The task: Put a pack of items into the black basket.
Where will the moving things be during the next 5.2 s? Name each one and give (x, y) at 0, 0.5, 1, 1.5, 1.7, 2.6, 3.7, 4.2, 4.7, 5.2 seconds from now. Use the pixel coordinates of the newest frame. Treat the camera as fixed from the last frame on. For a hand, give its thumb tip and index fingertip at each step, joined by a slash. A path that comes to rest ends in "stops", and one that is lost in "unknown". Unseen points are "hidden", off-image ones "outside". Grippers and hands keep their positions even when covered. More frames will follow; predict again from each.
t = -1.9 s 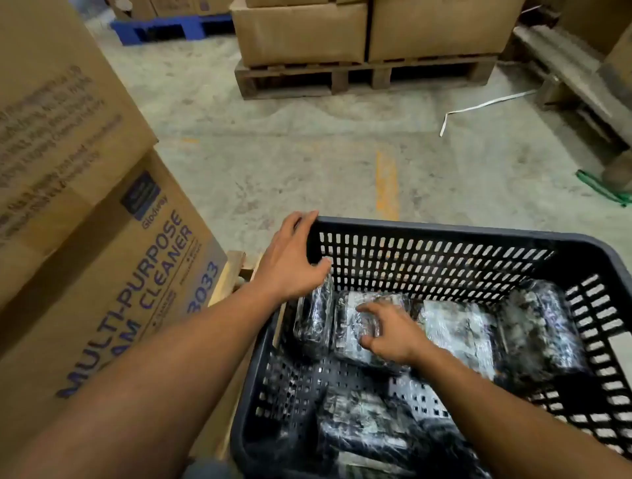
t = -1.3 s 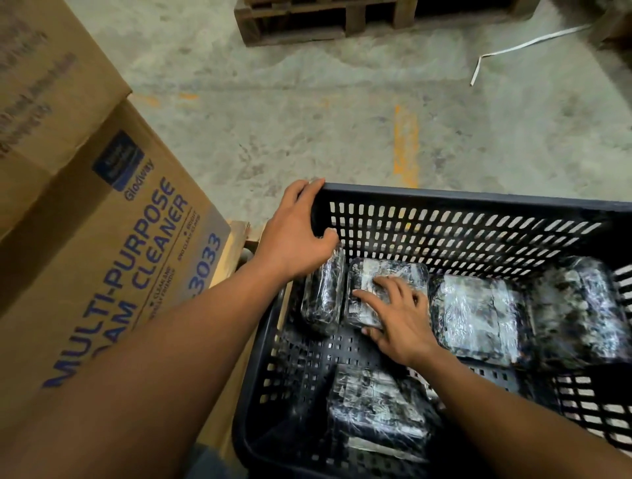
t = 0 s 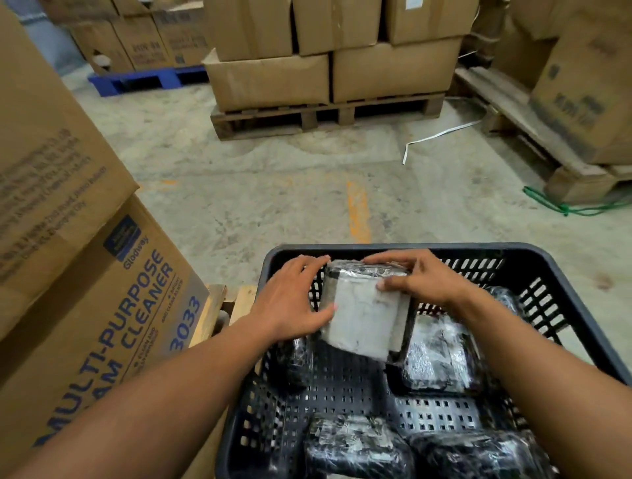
plastic-wrapped black pack with white label: (367, 310) (355, 290) (365, 327) (347, 341) (344, 344) (359, 359) stops
plastic-wrapped black pack with white label: (296, 361) (296, 361) (296, 361) (296, 361) (296, 361) (352, 309) (371, 281) (366, 261) (381, 261) (382, 266)
left hand: (336, 302)/(327, 251) (337, 273)/(313, 254) (300, 275)/(286, 232) (294, 290)/(280, 240) (291, 288)/(281, 239) (306, 277)/(308, 247) (326, 250)/(310, 240) (342, 259)/(315, 224) (351, 260)/(325, 222) (334, 261)/(324, 227)
right hand: (376, 284)/(362, 261) (363, 284)/(391, 228) (371, 314)/(392, 270) (354, 332)/(381, 308) (350, 323)/(363, 307) (386, 301)/(370, 261) (393, 265)/(388, 243) (384, 262)/(397, 238) (386, 257)/(404, 223) (386, 263)/(406, 222)

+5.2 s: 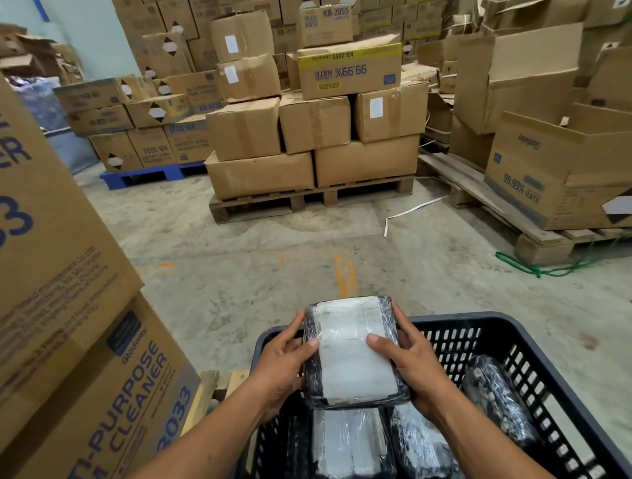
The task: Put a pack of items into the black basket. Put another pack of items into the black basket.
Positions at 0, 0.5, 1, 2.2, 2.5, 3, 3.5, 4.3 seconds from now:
plastic-wrapped black pack with white label: (354, 352) (347, 416) (340, 416) (311, 443) stops
plastic-wrapped black pack with white label: outside outside outside outside outside outside (354, 403) (343, 342)
left hand: (320, 342)/(310, 309) (286, 373)/(271, 330) (287, 372)/(272, 327) (286, 375)/(271, 327) (301, 371)/(296, 321) (303, 388)/(306, 365) (336, 370)/(328, 354) (318, 337)/(304, 310)
right hand: (367, 342)/(383, 299) (358, 401)/(374, 358) (354, 410)/(388, 384) (356, 459)/(365, 437) outside outside/(349, 472) (364, 352)/(366, 346) (372, 338)/(378, 321)

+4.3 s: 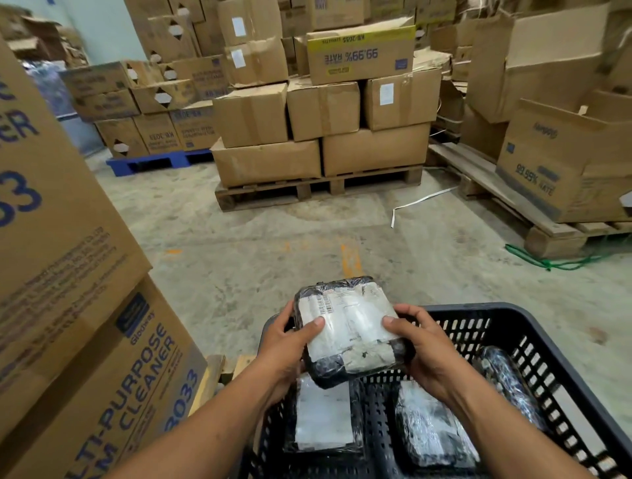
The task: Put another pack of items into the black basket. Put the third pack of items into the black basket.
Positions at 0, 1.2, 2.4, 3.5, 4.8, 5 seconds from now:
plastic-wrapped black pack with white label: (351, 329) (348, 345) (321, 398) stops
plastic-wrapped black pack with white label: (434, 425) (434, 425) (434, 425) (441, 410) (414, 380) (399, 369)
left hand: (325, 323)/(312, 297) (315, 320)/(305, 293) (303, 361)/(306, 317) (351, 391)/(333, 349) (384, 369)/(357, 351) (365, 354)/(346, 354)
right hand: (380, 325)/(386, 309) (364, 335)/(377, 294) (333, 370)/(351, 352) (391, 427)/(398, 396) (449, 355)/(434, 341) (437, 346)/(422, 327)

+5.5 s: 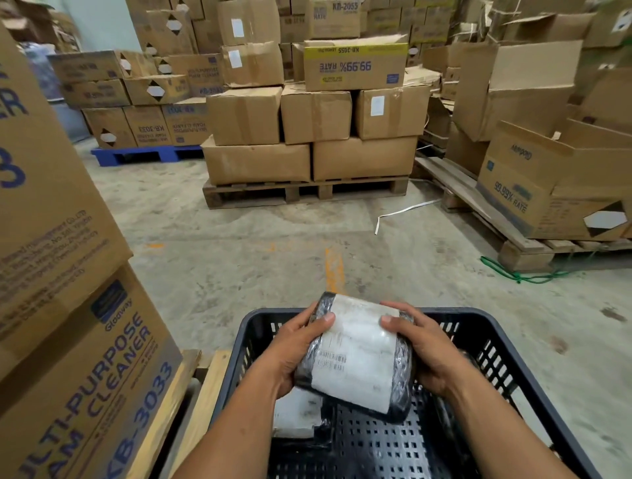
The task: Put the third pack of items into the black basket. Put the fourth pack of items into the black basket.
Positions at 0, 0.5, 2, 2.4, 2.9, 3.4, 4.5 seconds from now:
plastic-wrapped black pack with white label: (357, 355) (347, 335) (385, 405) (364, 385) (366, 384) (389, 437) (389, 437)
plastic-wrapped black pack with white label: (449, 430) (449, 430) (449, 430) (449, 430) (449, 430) (462, 394) (394, 382)
left hand: (337, 318)/(330, 308) (327, 321)/(305, 294) (308, 378)/(285, 349) (309, 387)/(293, 355) (308, 391)/(294, 359) (324, 378)/(303, 349) (410, 441)/(370, 353)
right hand: (378, 325)/(376, 305) (381, 320)/(382, 312) (391, 383)/(406, 358) (380, 389)/(397, 374) (377, 393)/(405, 374) (436, 380)/(446, 354) (403, 350)/(401, 348)

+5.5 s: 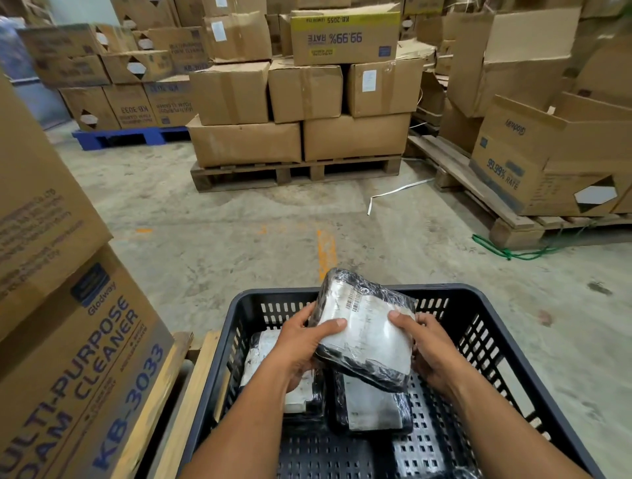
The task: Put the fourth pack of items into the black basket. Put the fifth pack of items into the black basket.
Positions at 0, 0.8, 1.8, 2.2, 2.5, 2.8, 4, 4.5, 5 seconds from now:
plastic-wrapped black pack with white label: (363, 329) (380, 368) (357, 361) (368, 385) (382, 439) stops
plastic-wrapped black pack with white label: outside outside outside outside outside outside (387, 362) (374, 375) (377, 369)
left hand: (347, 328)/(332, 309) (314, 339)/(298, 314) (313, 366)/(296, 335) (330, 372)/(306, 339) (340, 377)/(319, 345) (344, 375)/(320, 346) (356, 345)/(346, 344) (349, 340)/(344, 330) (338, 336)/(330, 326)
right hand: (385, 318)/(399, 323) (399, 353)/(407, 338) (376, 362)/(385, 354) (395, 396)/(405, 389) (407, 458)/(405, 434) outside (407, 326)/(419, 322) (384, 342)/(373, 316) (393, 364)/(394, 343)

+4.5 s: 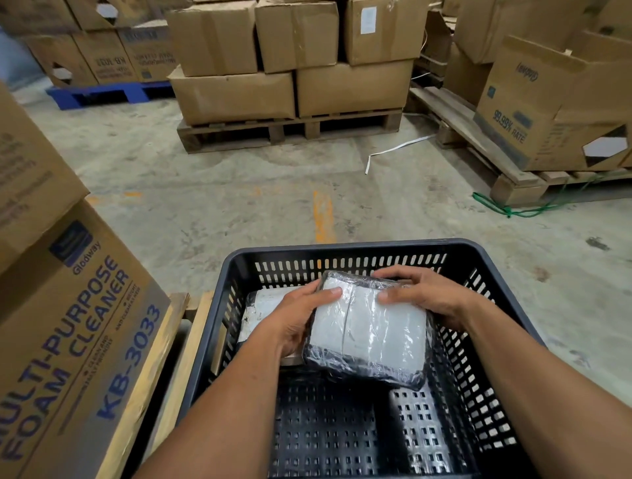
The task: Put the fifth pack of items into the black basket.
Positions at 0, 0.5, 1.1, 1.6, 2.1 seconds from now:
left hand: (345, 295)/(340, 286) (334, 293)/(326, 283) (309, 313)/(292, 284) stops
right hand: (380, 296)/(370, 272) (389, 318)/(390, 298) (383, 318)/(402, 298) (364, 312)/(388, 291) (362, 311)/(389, 283)

